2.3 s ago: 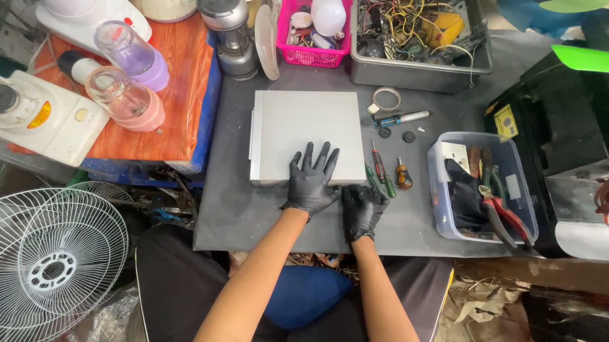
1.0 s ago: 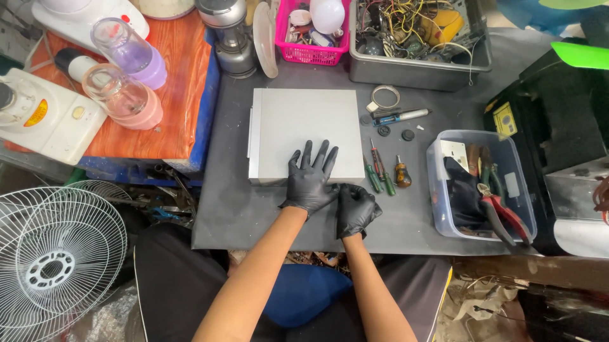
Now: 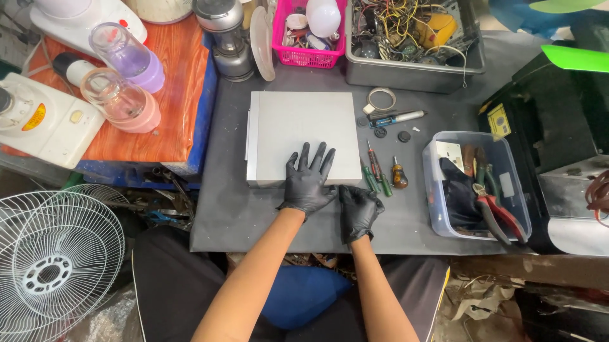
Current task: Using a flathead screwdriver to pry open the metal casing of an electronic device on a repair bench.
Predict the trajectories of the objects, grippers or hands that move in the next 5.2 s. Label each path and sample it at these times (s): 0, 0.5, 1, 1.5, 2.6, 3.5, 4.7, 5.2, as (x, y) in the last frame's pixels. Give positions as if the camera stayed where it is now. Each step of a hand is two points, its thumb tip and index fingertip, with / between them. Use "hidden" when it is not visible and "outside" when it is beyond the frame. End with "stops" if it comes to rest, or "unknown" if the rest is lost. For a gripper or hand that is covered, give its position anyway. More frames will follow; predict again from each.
left hand: (331, 191)/(334, 151) (331, 191)/(334, 151) (331, 191)/(334, 151) (331, 191)/(333, 151) (332, 192)/(332, 151) (330, 191)/(333, 152) (331, 192)/(333, 152) (349, 194)/(353, 159)
right hand: (338, 185)/(343, 189) (338, 189)/(343, 189) (337, 190)/(345, 190) (338, 186)/(340, 189) (340, 186)/(338, 196) (341, 192)/(344, 192) (346, 193)/(352, 193) (393, 184)/(396, 184)

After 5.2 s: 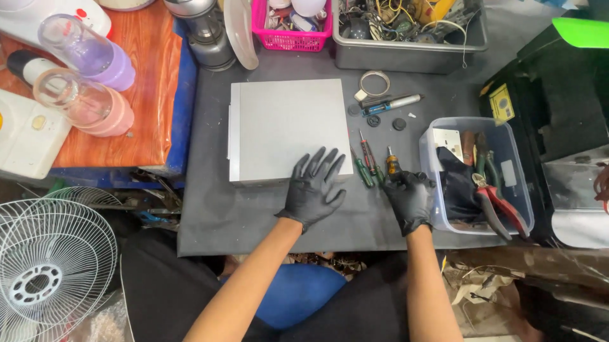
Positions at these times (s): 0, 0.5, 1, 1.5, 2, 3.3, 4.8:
left hand: (341, 194)/(344, 157) (377, 218)/(380, 199) (364, 215)/(373, 191) (243, 177)/(211, 152) (251, 165)/(237, 160) (252, 190)/(235, 155) (271, 195)/(246, 151)
right hand: (388, 180)/(392, 180) (393, 185)/(394, 182) (393, 168)/(387, 163) (338, 157)/(353, 147) (328, 152)/(345, 152) (310, 181)/(332, 177) (335, 179)/(347, 189)

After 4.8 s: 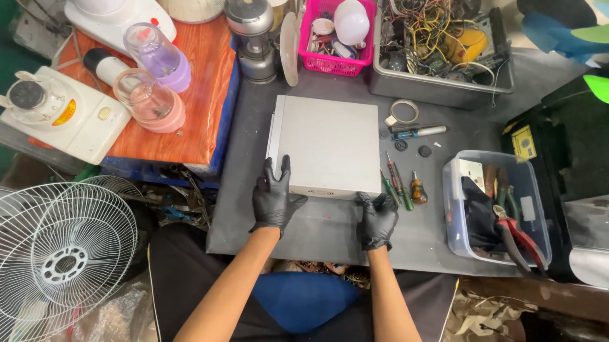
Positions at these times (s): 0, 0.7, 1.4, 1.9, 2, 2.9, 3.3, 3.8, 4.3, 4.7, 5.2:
left hand: (302, 201)/(286, 158) (325, 187)/(349, 178) (324, 186)/(349, 178) (290, 182)/(278, 154) (276, 181)/(270, 160) (271, 176)/(275, 154) (273, 177)/(278, 156) (290, 178)/(278, 164) (281, 178)/(278, 164) (281, 190)/(281, 166) (279, 193)/(278, 166)
right hand: (362, 193)/(372, 204) (361, 195)/(371, 205) (349, 198)/(348, 171) (346, 201)/(348, 172) (342, 198)/(345, 172) (355, 204)/(348, 173) (354, 204)/(347, 173) (352, 200)/(350, 173) (354, 202)/(368, 166) (369, 183)/(379, 179) (381, 183)/(383, 186)

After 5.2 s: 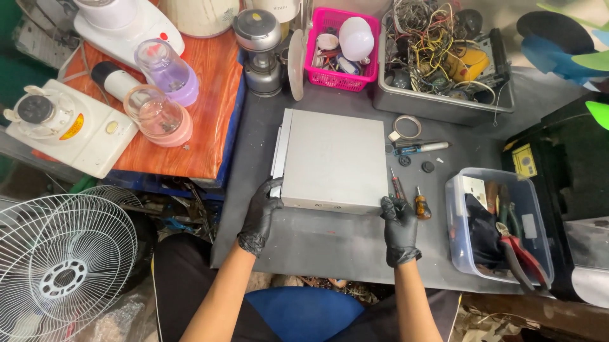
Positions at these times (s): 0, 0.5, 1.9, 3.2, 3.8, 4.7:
silver metal-cased electronic device: (331, 160) (330, 159) (331, 158) (302, 165) (300, 176) (332, 172)
left hand: (284, 206)/(283, 179) (281, 203)/(268, 167) (287, 169)/(280, 178) (304, 186)/(275, 192) (282, 200)/(256, 196) (300, 160)/(293, 156)
right hand: (385, 195)/(386, 198) (383, 205)/(384, 206) (357, 177)/(367, 173) (348, 192)/(367, 194) (356, 164)/(351, 156) (371, 177)/(373, 172)

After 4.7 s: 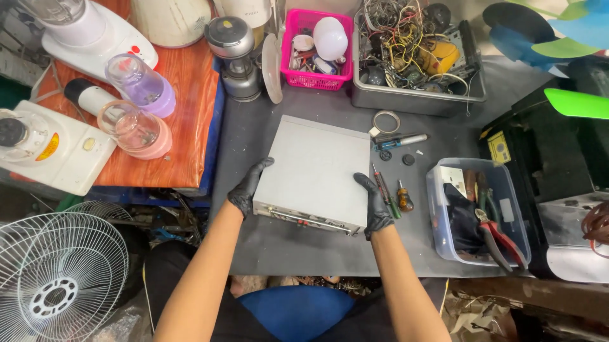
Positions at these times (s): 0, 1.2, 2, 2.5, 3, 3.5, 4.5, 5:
silver metal-cased electronic device: (315, 174) (310, 160) stops
green-handled flathead screwdriver: (374, 192) (374, 192) (374, 192) (374, 192) (374, 192) (374, 192) (371, 227) (348, 235)
left hand: (283, 163)/(277, 160) (271, 188)/(261, 179) (281, 181)/(263, 169) (291, 187)/(266, 174) (282, 194)/(249, 171) (345, 208)/(349, 169) (326, 206)/(336, 169) (327, 205)/(337, 168)
right hand: (351, 176)/(355, 171) (365, 165)/(374, 169) (346, 176)/(362, 171) (339, 179)/(359, 174) (365, 190)/(367, 180) (376, 201)/(381, 190) (373, 234)/(365, 234) (349, 237)/(349, 239)

